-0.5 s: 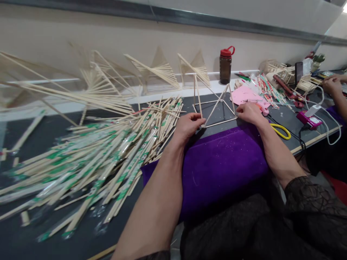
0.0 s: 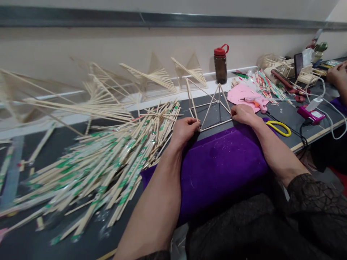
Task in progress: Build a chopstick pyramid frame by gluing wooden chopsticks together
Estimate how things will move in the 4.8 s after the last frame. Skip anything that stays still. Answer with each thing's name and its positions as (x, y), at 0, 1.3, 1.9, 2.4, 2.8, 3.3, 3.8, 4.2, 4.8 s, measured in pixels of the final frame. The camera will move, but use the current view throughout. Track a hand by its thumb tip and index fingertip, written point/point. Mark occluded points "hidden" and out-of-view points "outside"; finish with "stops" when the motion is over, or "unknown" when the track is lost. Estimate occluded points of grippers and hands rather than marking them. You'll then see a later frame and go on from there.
left hand: (200, 125)/(200, 125) (199, 121)/(199, 123) (201, 121)/(200, 123) (184, 117)/(188, 110) (188, 113)/(194, 108) stops

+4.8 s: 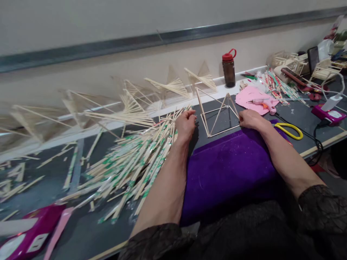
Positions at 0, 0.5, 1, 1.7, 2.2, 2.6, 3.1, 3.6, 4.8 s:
right hand: (243, 123)/(240, 122) (243, 123)/(240, 121) (243, 123)/(240, 121) (244, 123)/(240, 121) (243, 122)/(240, 120) (244, 118)/(242, 114) (221, 128)/(220, 129) (247, 94)/(243, 99) (242, 121)/(239, 120)

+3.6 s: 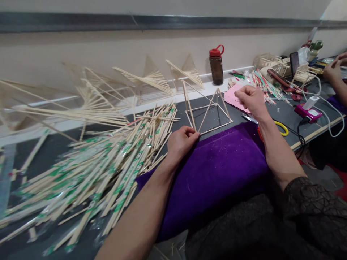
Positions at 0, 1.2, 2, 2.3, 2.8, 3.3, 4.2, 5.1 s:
chopstick pyramid frame with square base: (206, 110) (202, 109) (207, 109) (201, 107) (192, 100) (180, 94) (171, 92) (173, 93)
left hand: (197, 134)/(195, 134) (195, 133)/(193, 133) (198, 133)/(197, 132) (195, 130)/(194, 129) (195, 124)/(188, 123) (177, 120)/(176, 118) (165, 117)/(163, 116) (164, 121)/(168, 117)
right hand: (237, 92)/(233, 98) (232, 119)/(229, 119) (235, 120)/(233, 120) (230, 116)/(228, 117) (223, 112)/(222, 110) (221, 120)/(217, 118) (220, 97)/(217, 98) (212, 114)/(208, 111)

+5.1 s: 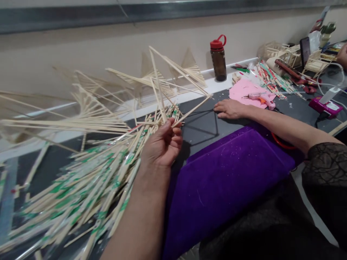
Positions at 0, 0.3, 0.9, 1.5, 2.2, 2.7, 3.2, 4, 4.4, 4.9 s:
chopstick pyramid frame with square base: (176, 92) (182, 92) (187, 96) (190, 98) (196, 100) (202, 108) (205, 112) (204, 117) (204, 117) (213, 113)
left hand: (169, 124)/(172, 120) (174, 125)/(176, 122) (181, 127)/(181, 123) (184, 127)/(184, 124) (188, 128)/(187, 125) (201, 134)/(197, 130) (203, 138)/(197, 132) (195, 141)/(192, 135) (197, 142)/(194, 140) (187, 129)/(189, 123)
right hand: (218, 113)/(214, 109) (226, 98)/(222, 97) (237, 113)/(234, 114) (234, 115)/(234, 116) (233, 111)/(231, 111) (247, 109)/(243, 105) (267, 62)/(264, 59) (221, 95)/(219, 96) (230, 101)/(226, 101) (240, 104)/(236, 104)

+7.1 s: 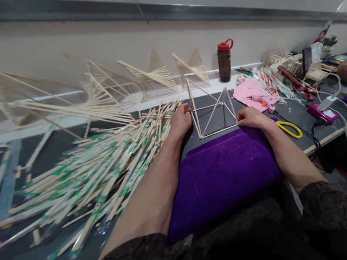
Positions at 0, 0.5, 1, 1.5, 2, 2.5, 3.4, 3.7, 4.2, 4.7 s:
right hand: (241, 123)/(237, 123) (240, 123)/(238, 122) (239, 123)/(237, 123) (239, 123)/(237, 122) (239, 114)/(236, 115) (220, 85)/(215, 89) (221, 80)/(218, 88) (223, 81)/(219, 88) (237, 74)/(233, 77) (242, 71)/(242, 85)

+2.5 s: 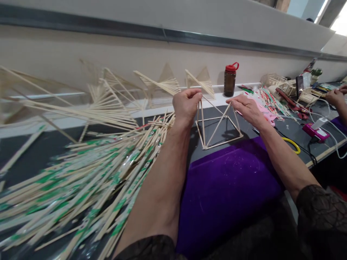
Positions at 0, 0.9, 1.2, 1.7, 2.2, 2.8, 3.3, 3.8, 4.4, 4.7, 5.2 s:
left hand: (201, 95)/(201, 92) (201, 94)/(203, 91) (201, 95)/(203, 93) (195, 90)/(194, 94) (203, 139)/(201, 152) (192, 136)/(187, 152) (209, 142)/(202, 158) (168, 165)/(169, 170) (197, 201)/(195, 188) (148, 188)/(150, 178) (140, 190)/(133, 180)
right hand: (230, 102)/(224, 104) (231, 97)/(226, 104) (233, 99)/(228, 104) (245, 94)/(240, 95) (250, 92)/(249, 103) (200, 164)/(202, 163) (201, 170)/(202, 168) (196, 186)/(192, 173) (197, 182)/(193, 172) (197, 183)/(194, 173) (196, 185)/(193, 174)

